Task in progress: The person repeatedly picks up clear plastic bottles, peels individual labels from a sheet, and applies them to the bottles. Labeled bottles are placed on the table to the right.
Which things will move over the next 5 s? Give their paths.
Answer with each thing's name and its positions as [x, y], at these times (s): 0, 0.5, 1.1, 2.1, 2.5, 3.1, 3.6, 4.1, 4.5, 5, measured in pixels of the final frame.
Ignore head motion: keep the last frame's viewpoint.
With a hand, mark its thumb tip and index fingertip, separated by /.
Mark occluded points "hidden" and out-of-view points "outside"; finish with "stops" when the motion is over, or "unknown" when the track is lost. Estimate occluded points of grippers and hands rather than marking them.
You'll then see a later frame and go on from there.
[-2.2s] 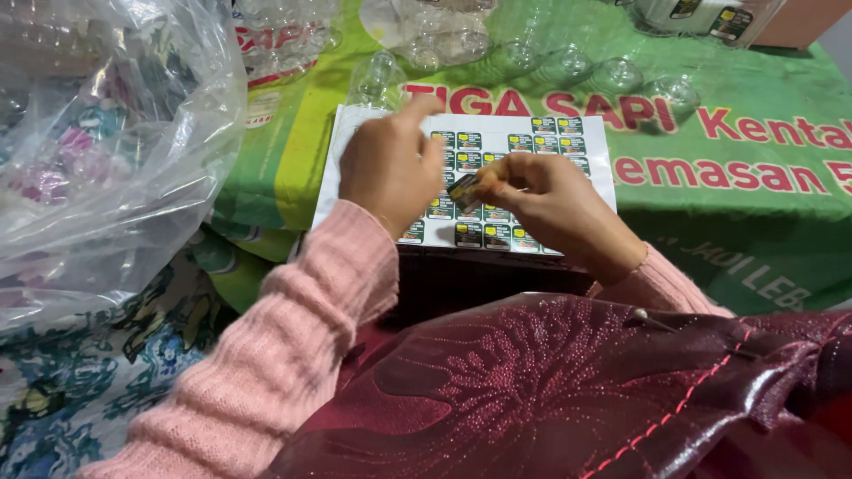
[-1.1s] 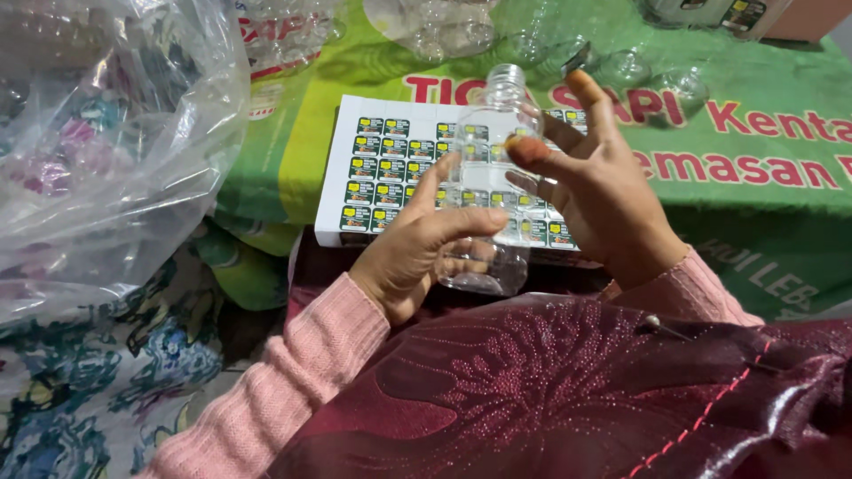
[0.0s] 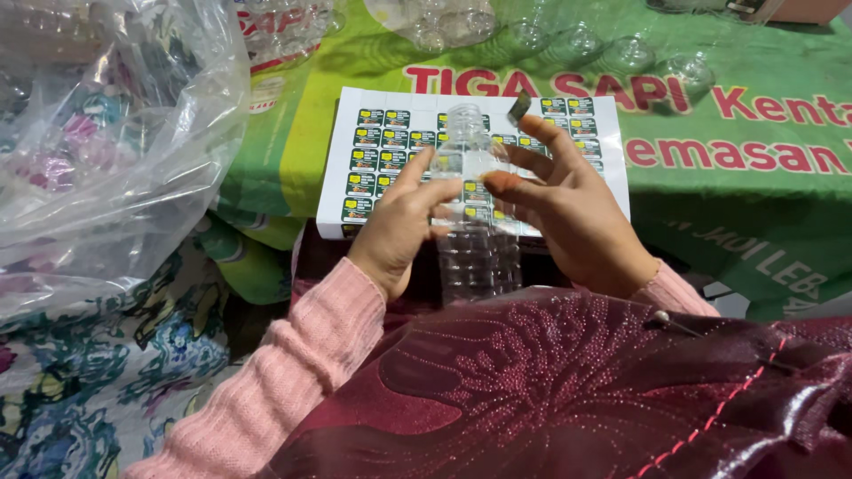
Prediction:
small green and yellow label: [519, 108] [523, 110] [480, 176] [471, 186] stops
left hand: [457, 175]/[442, 145] [462, 181]/[448, 140] [444, 172]/[451, 141] [430, 131]/[447, 155] [434, 131]/[448, 156] [467, 161]/[446, 146] [467, 170]/[443, 149] [464, 172]/[445, 151] [445, 147]/[447, 155] [430, 137]/[453, 145]
right hand: [503, 175]/[517, 123] [558, 136]/[546, 129] [525, 190]/[512, 193] [512, 202]/[497, 203] [513, 202]/[500, 202] [514, 197]/[499, 201] [513, 198]/[498, 204] [522, 201]/[508, 210] [531, 189]/[524, 178] [513, 202]/[474, 185]

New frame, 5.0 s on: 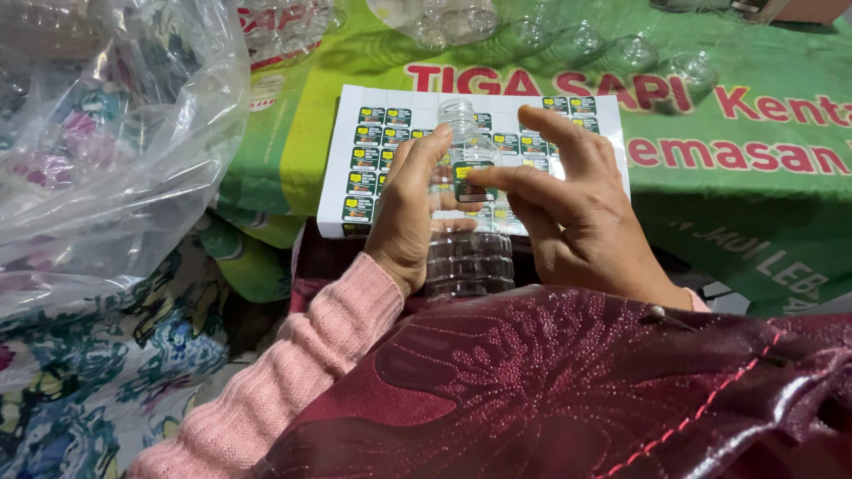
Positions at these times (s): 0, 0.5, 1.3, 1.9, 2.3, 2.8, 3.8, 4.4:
clear plastic bottle: [466, 200] [461, 200] [552, 24] [499, 6] outside outside outside outside
small green and yellow label: [474, 181] [464, 173] [557, 2] outside outside outside outside outside
left hand: [436, 131]/[458, 139] [426, 125]/[447, 135] [441, 127]/[416, 103] [446, 69]/[397, 5] [443, 75]/[389, 10] [460, 76]/[415, 6] [491, 47]/outside [488, 43]/outside
right hand: [519, 198]/[480, 180] [486, 248]/[505, 167] [508, 61]/[568, 2] [469, 62]/[520, 10] [471, 73]/[528, 23] [477, 60]/[516, 53] [491, 62]/[504, 49] [488, 65]/[504, 39]

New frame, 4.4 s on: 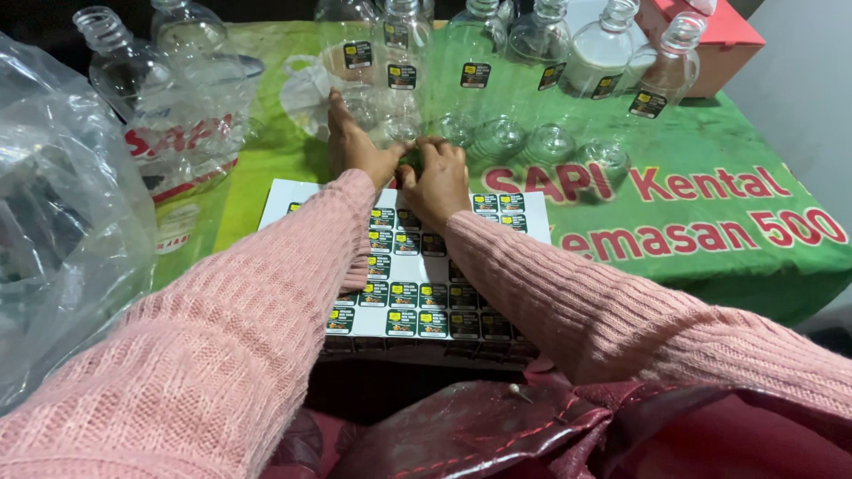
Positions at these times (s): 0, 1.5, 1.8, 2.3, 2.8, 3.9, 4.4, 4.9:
clear plastic bottle: [527, 73] [527, 73] [527, 73] [527, 73] [523, 52] [477, 69] [472, 68] [471, 64]
left hand: [405, 147]/[330, 91] [407, 174]/[387, 144] [411, 161]/[394, 142] [506, 84]/[473, 64] [532, 80]/[477, 54] [501, 109]/[429, 89] [493, 115]/[430, 95] [492, 109]/[429, 92]
right hand: [407, 169]/[419, 144] [419, 155]/[446, 124] [448, 147]/[467, 129] [510, 104]/[541, 92] [494, 108]/[528, 97] [485, 119]/[494, 108] [476, 120]/[493, 102] [476, 112]/[492, 94]

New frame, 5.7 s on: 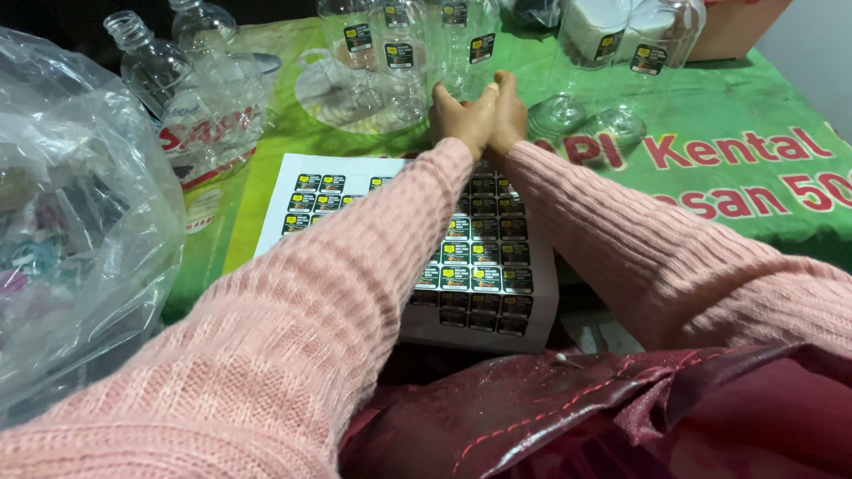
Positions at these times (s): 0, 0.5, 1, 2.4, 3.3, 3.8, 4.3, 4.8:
clear plastic bottle: [586, 53] [586, 53] [555, 40] [505, 21] stops
clear plastic bottle: [648, 61] [648, 61] [648, 61] [661, 49] [555, 40] [533, 46] [507, 58] [507, 58]
white sheet of labels: [410, 238] [410, 238] [410, 238] [410, 238] [410, 238] [410, 238] [410, 238] [381, 250]
left hand: [492, 90]/[435, 83] [596, 83]/[534, 43] [574, 68]/[508, 34] [629, 6]/[620, 9] [585, 36]/[517, 32] [563, 63]/[506, 53] [347, 159]/[325, 148] [238, 171]/[188, 172]
right hand: [485, 89]/[498, 73] [597, 78]/[580, 86] [531, 79]/[576, 52] [633, 43]/[728, 11] [548, 55]/[564, 41] [527, 75]/[572, 34] [382, 166]/[390, 142] [301, 243]/[299, 215]

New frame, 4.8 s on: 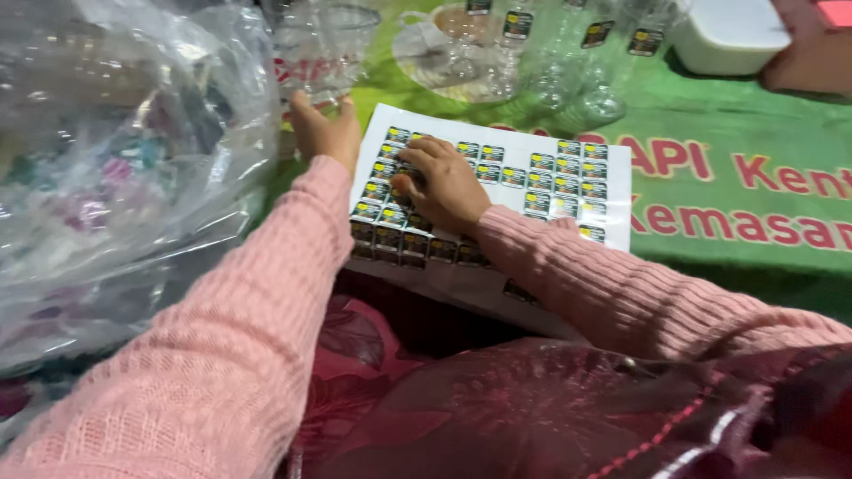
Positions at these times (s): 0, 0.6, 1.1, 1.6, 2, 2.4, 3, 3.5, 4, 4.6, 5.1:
clear plastic bottle: [314, 56] [301, 49] [306, 41] [308, 58] [310, 54] [302, 42] [298, 41] [302, 56] [423, 93] [427, 105] [431, 111]
white sheet of labels: [486, 206] [468, 196] [468, 196] [468, 196] [468, 196] [468, 196] [468, 196] [480, 193] stops
left hand: [345, 98]/[298, 88] [330, 82]/[278, 73] [347, 61]/[262, 43] [352, 69]/[268, 47] [351, 70]/[280, 48] [348, 68]/[283, 63] [355, 85]/[289, 83] [355, 90]/[298, 89] [448, 140]/[416, 126] [451, 150]/[422, 134] [452, 142]/[420, 130]
right hand: [399, 182]/[402, 154] [364, 91]/[366, 74] [331, 93]/[349, 50] [327, 111]/[342, 53] [325, 105]/[347, 56] [343, 87]/[360, 62] [394, 62]/[388, 50] [447, 178]/[455, 149] [454, 173]/[464, 150] [473, 176]/[469, 163] [520, 205]/[520, 199]

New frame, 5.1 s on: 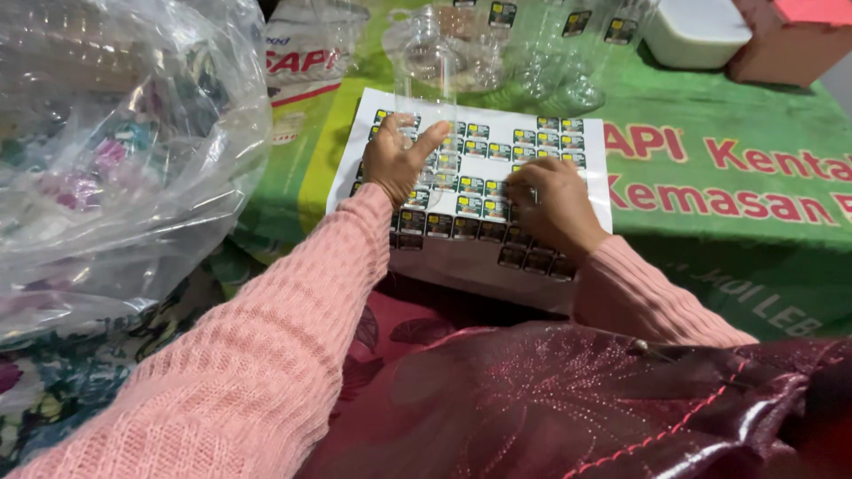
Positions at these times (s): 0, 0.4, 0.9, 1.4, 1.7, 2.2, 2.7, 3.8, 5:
clear plastic bottle: [426, 93] [463, 111] [490, 116] [504, 117] [504, 101] stops
white sheet of labels: [473, 184] [473, 184] [474, 182] [476, 184] [480, 186] [491, 182] [498, 178] [493, 181] [484, 197]
small green and yellow label: [546, 124] [546, 124] [546, 124] [556, 121] [562, 120] [564, 116] [566, 112] [566, 117] [533, 146]
left hand: [444, 129]/[411, 121] [477, 131]/[435, 148] [496, 129]/[430, 97] [502, 127]/[457, 84] [559, 135]/[553, 111] [593, 130]/[589, 89] [563, 121]/[590, 99] [566, 111]/[564, 107] [529, 138]/[518, 126]
right hand: [509, 190]/[510, 185] [536, 159]/[543, 156] [568, 143]/[620, 117] [585, 120]/[589, 117] [595, 122]/[598, 114] [602, 125]/[604, 118] [616, 111]/[612, 111] [609, 115]/[603, 113] [541, 154]/[551, 155]

